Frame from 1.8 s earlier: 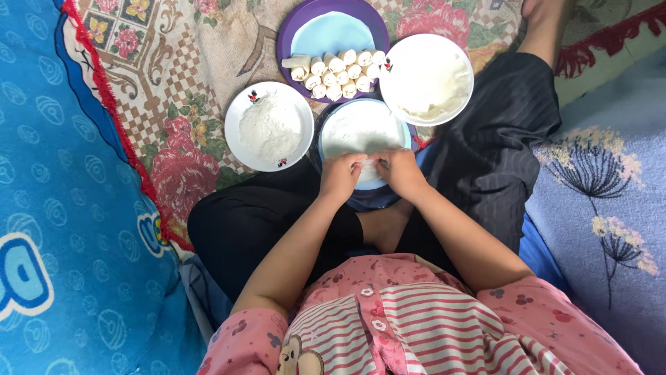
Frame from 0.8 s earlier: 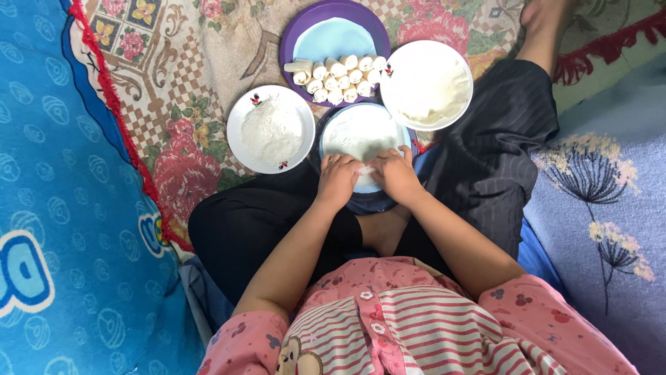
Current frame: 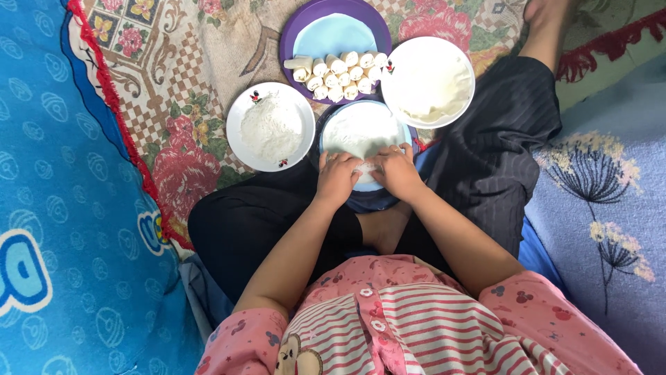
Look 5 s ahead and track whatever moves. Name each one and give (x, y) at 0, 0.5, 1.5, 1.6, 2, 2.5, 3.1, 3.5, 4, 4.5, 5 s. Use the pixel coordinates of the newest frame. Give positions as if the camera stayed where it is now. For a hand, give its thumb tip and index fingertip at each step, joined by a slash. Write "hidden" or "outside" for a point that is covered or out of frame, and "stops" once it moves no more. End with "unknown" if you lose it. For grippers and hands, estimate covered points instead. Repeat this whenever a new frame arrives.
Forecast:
thin white dough wrapper: (365, 168) (364, 169) (345, 149) (343, 148) (345, 146) (344, 146) (345, 145) (348, 144) (368, 163) (366, 167) (365, 168)
left hand: (360, 174)/(361, 163) (361, 176)/(361, 167) (336, 152)/(331, 139) (339, 152)/(334, 138) (341, 151)/(339, 143) (337, 148)/(337, 144) (339, 148)/(338, 145) (343, 146)/(342, 142) (364, 164)/(363, 158) (356, 164)/(358, 159) (358, 172)/(360, 164)
right hand: (373, 175)/(370, 163) (370, 177)/(368, 167) (354, 147)/(351, 138) (347, 146)/(345, 131) (345, 147)/(346, 140) (344, 144)/(347, 140) (345, 144)/(347, 142) (349, 141)/(349, 141) (373, 165)/(372, 163) (378, 172)/(373, 162) (371, 173)/(370, 168)

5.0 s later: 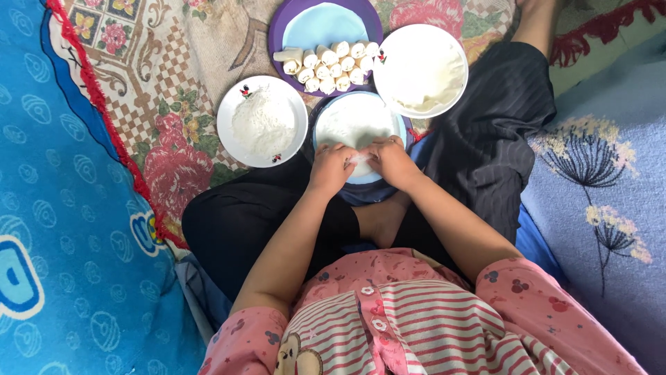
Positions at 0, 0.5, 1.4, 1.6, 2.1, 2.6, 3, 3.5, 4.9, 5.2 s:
thin white dough wrapper: (360, 159) (353, 157) (281, 134) (282, 134) (270, 122) (271, 118) (270, 144) (276, 141) (359, 145) (360, 156)
left hand: (353, 164)/(354, 155) (346, 163)/(345, 145) (279, 140)/(278, 137) (280, 137)/(278, 136) (268, 125)/(266, 120) (267, 122)/(268, 115) (258, 150)/(263, 146) (269, 140)/(272, 142) (358, 148)/(359, 144) (352, 157)/(352, 155)
right hand: (366, 163)/(365, 158) (363, 163)/(362, 151) (287, 133)/(287, 131) (285, 131)/(287, 132) (273, 122)/(273, 118) (271, 116)/(265, 111) (275, 146)/(273, 142) (279, 141)/(280, 140) (365, 144)/(362, 139) (368, 156)/(365, 154)

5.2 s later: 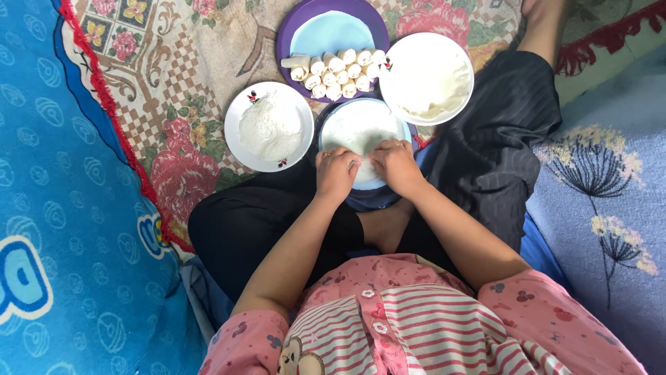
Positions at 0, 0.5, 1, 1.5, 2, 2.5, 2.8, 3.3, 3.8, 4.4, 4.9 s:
left hand: (358, 164)/(358, 162) (360, 174)/(360, 156) (357, 169)/(356, 154) (358, 170)/(360, 159) (359, 174)/(359, 156) (357, 167)/(361, 149) (359, 174)/(358, 150) (358, 175)/(356, 158) (364, 174)/(363, 154) (360, 173)/(359, 162) (356, 168)/(355, 155)

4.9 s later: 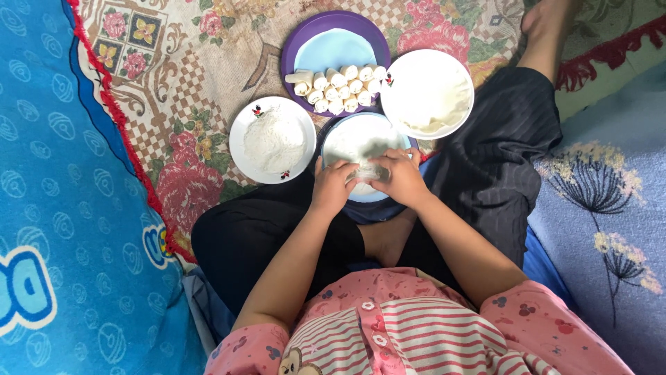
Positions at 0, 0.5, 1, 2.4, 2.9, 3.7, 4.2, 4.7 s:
thin white dough wrapper: (366, 173) (366, 177) (362, 171) (365, 179) (363, 177) (291, 157) (287, 156) (274, 145)
left hand: (358, 180)/(357, 167) (358, 181)/(359, 173) (353, 178)/(352, 165) (359, 189)/(357, 167) (355, 186)/(353, 170) (284, 160)/(281, 149) (280, 162)/(277, 160) (269, 143)/(270, 141)
right hand: (371, 184)/(372, 165) (371, 184)/(369, 176) (371, 189)/(368, 158) (373, 186)/(370, 174) (372, 190)/(367, 168) (302, 152)/(299, 158) (292, 158)/(292, 156) (277, 150)/(276, 142)

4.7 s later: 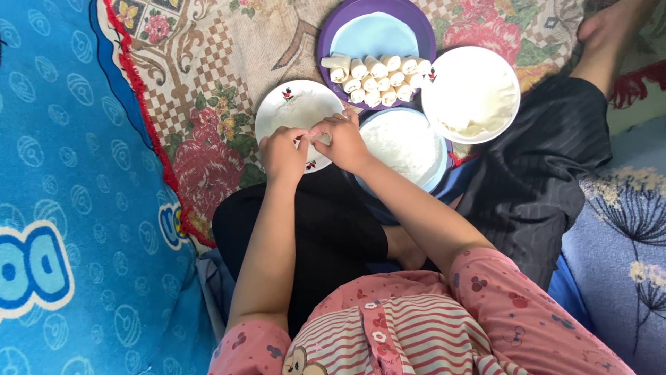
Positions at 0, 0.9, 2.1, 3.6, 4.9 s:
thin white dough wrapper: (310, 140) (319, 148) (366, 145) (400, 178) (399, 180)
left hand: (304, 137)/(305, 134) (305, 150)/(309, 157) (366, 149)/(365, 144) (391, 190)/(390, 168) (393, 188)/(394, 171)
right hand: (313, 144)/(313, 136) (324, 141)/(324, 146) (368, 151)/(366, 144) (415, 188)/(405, 168) (406, 191)/(405, 177)

